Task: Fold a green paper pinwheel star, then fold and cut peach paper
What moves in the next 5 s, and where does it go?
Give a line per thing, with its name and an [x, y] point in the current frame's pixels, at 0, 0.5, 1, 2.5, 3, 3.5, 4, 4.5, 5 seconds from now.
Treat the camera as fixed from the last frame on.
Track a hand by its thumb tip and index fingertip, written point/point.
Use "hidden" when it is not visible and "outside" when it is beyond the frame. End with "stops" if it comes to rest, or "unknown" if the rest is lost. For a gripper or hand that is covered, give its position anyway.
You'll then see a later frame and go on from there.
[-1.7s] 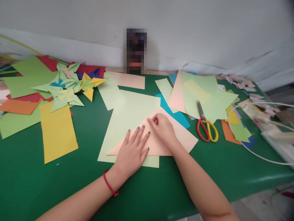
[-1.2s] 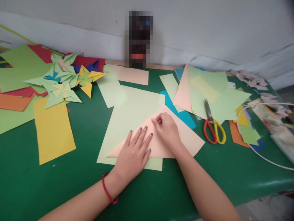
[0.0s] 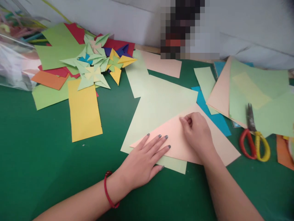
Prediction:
left hand: [165, 167]/[170, 147] [167, 172]/[170, 148] [171, 181]/[171, 151] unknown

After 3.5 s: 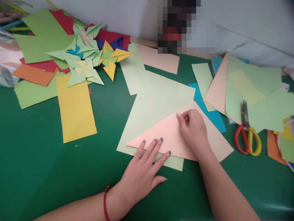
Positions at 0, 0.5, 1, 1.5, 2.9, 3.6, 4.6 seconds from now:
left hand: [168, 179]/[171, 152] [146, 144]/[143, 133] [140, 142]/[136, 133] [135, 141]/[131, 138] [167, 175]/[169, 147] [164, 172]/[170, 148] [159, 165]/[156, 141]

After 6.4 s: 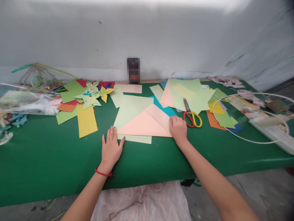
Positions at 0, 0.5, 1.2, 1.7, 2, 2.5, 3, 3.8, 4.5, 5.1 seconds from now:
peach paper sheet folded into a triangle: [152, 123] [151, 126] [152, 126] [147, 121] [144, 123] [142, 120] [134, 97] [139, 119] [146, 131] [147, 131]
scissors with red and yellow handles: [189, 112] [189, 112] [189, 112] [189, 112] [189, 112] [187, 107] [170, 105] [161, 108] [159, 111] [158, 111]
left hand: [124, 138]/[116, 127] [124, 138]/[116, 128] [122, 140]/[103, 128] [144, 131]/[146, 131] [139, 131]/[140, 132] [138, 131]/[138, 133] [130, 105]/[130, 106] [130, 124]/[131, 131] [139, 126]/[141, 121] [140, 127]/[142, 120]
right hand: [171, 120]/[170, 118] [165, 119]/[167, 117] [168, 118]/[167, 119] [168, 117]/[165, 113] [187, 116]/[191, 114] [183, 112]/[187, 112] [162, 104]/[167, 106] [156, 112]/[162, 110] [157, 115]/[161, 112] [156, 116]/[160, 112]

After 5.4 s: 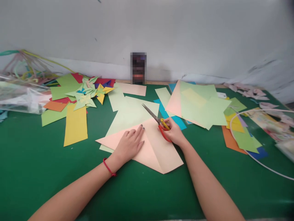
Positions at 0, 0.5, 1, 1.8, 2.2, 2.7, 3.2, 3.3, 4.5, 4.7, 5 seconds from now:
peach paper sheet folded into a triangle: [146, 146] [145, 146] [145, 146] [148, 122] [145, 121] [142, 125] [134, 118] [132, 110] [119, 69] [80, 47] [74, 38]
scissors with red and yellow handles: [160, 122] [158, 124] [159, 124] [185, 117] [185, 118] [177, 116] [179, 118] [179, 118] [147, 132] [143, 133] [142, 135]
left hand: [143, 141]/[144, 129] [128, 149]/[126, 131] [118, 146]/[110, 132] [121, 132]/[117, 122] [128, 124]/[134, 125] [130, 129]/[133, 133] [117, 121]/[120, 122] [115, 118]/[118, 121] [113, 86]/[114, 93] [94, 75]/[102, 82] [90, 74]/[99, 82]
right hand: [161, 129]/[164, 125] [161, 131]/[162, 126] [162, 132]/[163, 126] [173, 120]/[177, 118] [171, 119]/[173, 118] [167, 121]/[174, 119] [169, 118]/[172, 120] [170, 119]/[172, 120] [148, 128]/[139, 136] [142, 132]/[138, 140] [138, 134]/[140, 140]

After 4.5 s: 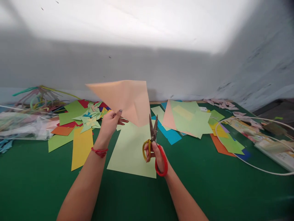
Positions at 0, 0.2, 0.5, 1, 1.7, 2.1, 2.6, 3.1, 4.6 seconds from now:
peach paper sheet folded into a triangle: [127, 98] [104, 89] [104, 86] [122, 92] stops
left hand: [123, 110]/[123, 115] [112, 105]/[115, 108] [112, 105]/[115, 109] [128, 110]/[130, 114] stops
right hand: [153, 141]/[146, 149] [148, 145]/[144, 153] [145, 147]/[147, 153] [150, 141]/[149, 150] [149, 143]/[149, 151] [149, 142]/[149, 151] [149, 142]/[149, 151] [149, 143]/[149, 152] [147, 143]/[150, 153]

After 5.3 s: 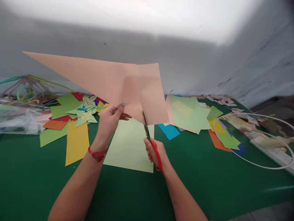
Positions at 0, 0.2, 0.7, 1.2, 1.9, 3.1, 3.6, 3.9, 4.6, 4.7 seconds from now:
peach paper sheet folded into a triangle: [119, 85] [118, 85] [114, 83] [116, 82] [127, 88] [131, 93] [134, 94] [132, 97] [125, 90] [125, 91]
scissors with red and yellow handles: [149, 138] [149, 138] [148, 137] [148, 137] [151, 136] [153, 136] [153, 135] [154, 135] [152, 136] [151, 136]
left hand: [125, 105]/[128, 108] [125, 105]/[127, 107] [125, 105]/[125, 111] [124, 104]/[126, 113] [132, 109]/[133, 118] [135, 111]/[136, 118] [135, 111]/[135, 118] [136, 112]/[136, 118] [133, 115]/[132, 117] [132, 115]/[132, 117]
right hand: [144, 138]/[148, 149] [144, 139]/[149, 150] [144, 140]/[149, 149] [145, 141]/[142, 143] [147, 137]/[145, 145] [149, 136]/[148, 145] [149, 137]/[148, 145] [150, 136]/[150, 145] [147, 137]/[148, 146] [147, 137]/[148, 147]

